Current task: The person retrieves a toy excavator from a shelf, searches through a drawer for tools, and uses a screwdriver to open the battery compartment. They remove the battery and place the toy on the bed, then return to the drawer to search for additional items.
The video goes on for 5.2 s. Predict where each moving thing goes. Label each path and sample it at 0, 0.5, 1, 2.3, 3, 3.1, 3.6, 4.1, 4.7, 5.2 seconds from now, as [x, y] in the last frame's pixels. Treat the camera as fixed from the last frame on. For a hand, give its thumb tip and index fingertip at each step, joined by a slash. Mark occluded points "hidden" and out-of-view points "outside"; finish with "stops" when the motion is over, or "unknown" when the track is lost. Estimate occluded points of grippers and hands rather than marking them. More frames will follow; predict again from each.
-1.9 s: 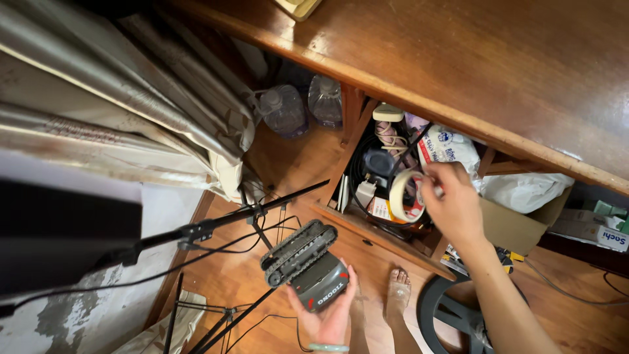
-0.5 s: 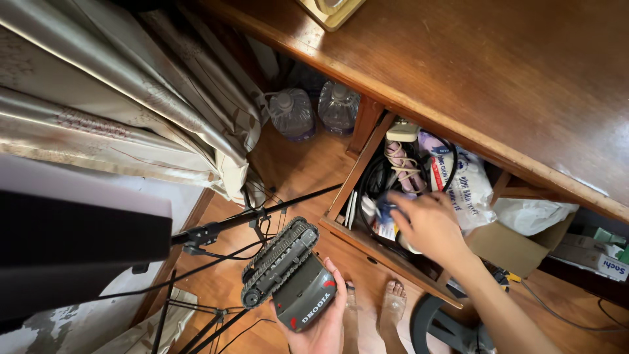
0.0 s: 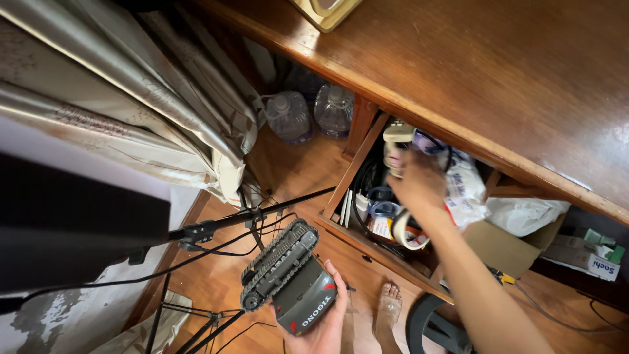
pink device with cream cord: [396, 160] [451, 183] [444, 208] [355, 223] stops
white plastic cotton wool bag: [462, 192] [458, 175] [450, 187] [451, 205] stops
right hand: [390, 180]/[406, 163] [445, 183]/[472, 168] [446, 209]/[459, 195] [395, 204]/[384, 197] [412, 190]/[406, 194] [408, 185]/[405, 193] [418, 196]/[413, 178] [428, 200]/[429, 197] [439, 190]/[437, 185] [426, 189]/[431, 182]

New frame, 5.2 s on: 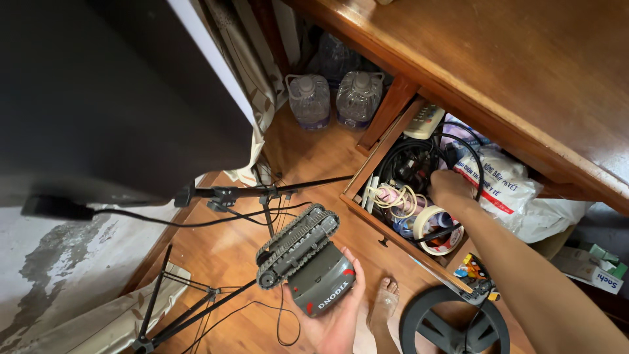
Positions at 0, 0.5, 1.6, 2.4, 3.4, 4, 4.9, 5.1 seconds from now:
grey toy excavator: [307, 261] [310, 265] [313, 264] [319, 263] [317, 264] [314, 265] [306, 266] [305, 269]
red-handled pliers: hidden hidden hidden [466, 200] [431, 197] [421, 167] [406, 151] [406, 151]
right hand: [434, 189]/[440, 184] [433, 188]/[441, 186] [449, 192]/[444, 187] [517, 172]/[501, 172] [440, 183]/[432, 179] [459, 154]/[454, 153] [439, 189]/[423, 183] [438, 184]/[416, 171]

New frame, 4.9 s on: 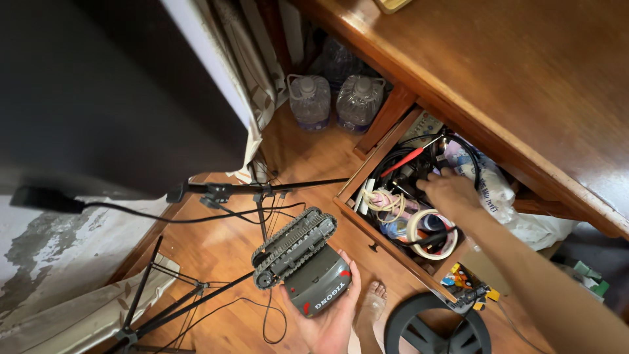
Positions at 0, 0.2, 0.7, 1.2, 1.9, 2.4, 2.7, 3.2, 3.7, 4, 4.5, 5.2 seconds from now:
grey toy excavator: [304, 263] [303, 265] [302, 268] [307, 268] [349, 276] outside outside outside hidden hidden hidden hidden
long metal screwdriver shaft: hidden hidden [458, 201] [442, 186] [519, 263] outside hidden hidden hidden hidden hidden hidden
left hand: [281, 281]/[306, 254] [281, 284]/[307, 257] [281, 287]/[305, 261] [284, 286]/[309, 260] [307, 313]/[358, 277] outside outside outside/[239, 345] unknown
right hand: [438, 193]/[421, 186] [437, 187]/[416, 173] [456, 167]/[459, 158] [483, 163]/[476, 154] [595, 230]/[580, 227] unknown

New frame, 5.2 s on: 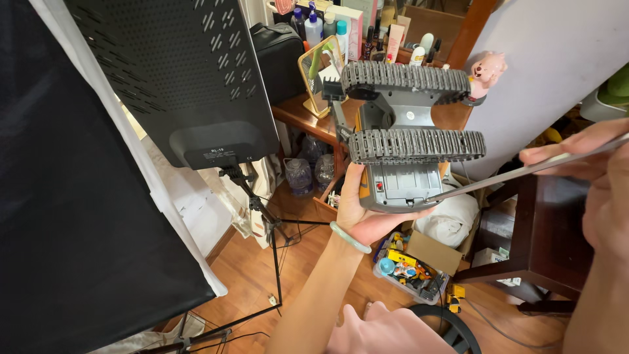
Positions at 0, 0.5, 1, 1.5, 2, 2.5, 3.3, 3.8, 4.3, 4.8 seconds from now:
grey toy excavator: [410, 143] [395, 144] [392, 142] [394, 151] [392, 155] [408, 161] [406, 160] [403, 162] [380, 159] [312, 200]
long metal screwdriver shaft: [521, 172] [507, 161] [505, 156] [491, 158] [488, 172] [489, 172] [488, 182] [486, 182] [496, 169] [464, 164]
left hand: [358, 157]/[408, 147] [348, 163]/[398, 155] [347, 161]/[394, 154] [352, 164]/[394, 158] [347, 169]/[395, 162] [363, 173]/[416, 171] [358, 173]/[411, 169] [353, 173]/[409, 168] [325, 179]/[384, 163] [282, 220]/[313, 203]
right hand: [626, 147]/[578, 161] [607, 126]/[584, 119] [598, 131]/[568, 133] [560, 145]/[508, 154] [613, 115]/[563, 140] [596, 99]/[548, 143] [623, 104]/[588, 117] [603, 130]/[599, 140] [578, 128]/[589, 140] [489, 147]/[488, 150]

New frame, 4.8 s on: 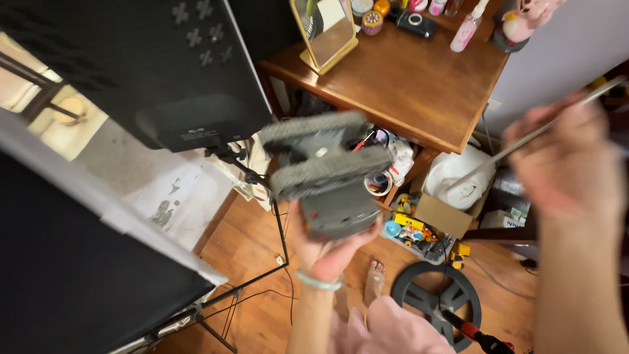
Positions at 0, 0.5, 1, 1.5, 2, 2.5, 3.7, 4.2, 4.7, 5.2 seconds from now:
grey toy excavator: [329, 177] [298, 231] [300, 226] [301, 224] [302, 224] [302, 220] [309, 219] [307, 219] [300, 209] [300, 209]
roll of masking tape: [378, 182] [378, 182] [378, 182] [378, 182] [378, 182] [364, 185] [362, 162] [362, 162] [358, 157] [348, 151]
pink device with cream cord: hidden [341, 180] [341, 180] [341, 180] [341, 180] [341, 180] [341, 180] [339, 173] [331, 152] [331, 152]
long metal screwdriver shaft: [531, 136] [375, 218] hidden hidden hidden hidden hidden hidden hidden hidden
white plastic cotton wool bag: [400, 159] [400, 159] [400, 159] [400, 159] [400, 159] [381, 162] [363, 146] [351, 144] stops
left hand: [293, 201]/[331, 180] [279, 237]/[303, 226] [281, 237]/[305, 226] [282, 234]/[306, 221] [282, 232]/[310, 218] [286, 227]/[312, 214] [290, 227]/[311, 212] [290, 224]/[309, 216] [285, 217]/[297, 208] [285, 217]/[297, 208]
right hand: [573, 114]/[573, 119] [373, 180]/[367, 180] [366, 151]/[369, 140] [364, 158]/[363, 151] [341, 168]/[342, 165] [372, 184]/[379, 179] [367, 171]/[377, 151] [355, 205]/[346, 169] [366, 177]/[359, 166] [361, 197]/[367, 188]

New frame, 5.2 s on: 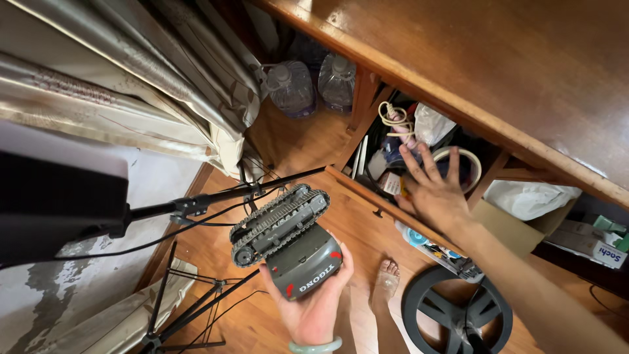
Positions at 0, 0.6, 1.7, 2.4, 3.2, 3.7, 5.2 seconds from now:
grey toy excavator: [290, 242] [285, 236] [275, 222] [269, 235] [267, 235] [271, 230] [302, 217]
roll of masking tape: [456, 171] [456, 171] hidden [430, 172] [459, 110] hidden hidden
small orange box: [394, 184] [378, 210] [443, 181] [360, 186] [360, 186] hidden hidden
blue translucent plastic piece: [394, 150] [382, 185] [362, 177] [362, 177] [362, 177] hidden hidden
wooden drawer with keyhole: [388, 208] [371, 240] [374, 244] [374, 244] [401, 147] [434, 115] [434, 115]
left hand: [260, 261]/[284, 239] [260, 260]/[281, 220] [250, 255]/[270, 219] [242, 267]/[257, 234] [244, 265]/[259, 234] [249, 259]/[268, 229] [282, 228]/[298, 215]
right hand: [398, 200]/[408, 181] [387, 228]/[395, 200] [455, 195]/[466, 165] [369, 198]/[376, 174] [425, 186]/[411, 165] [430, 161]/[448, 139] [379, 172]/[385, 153]

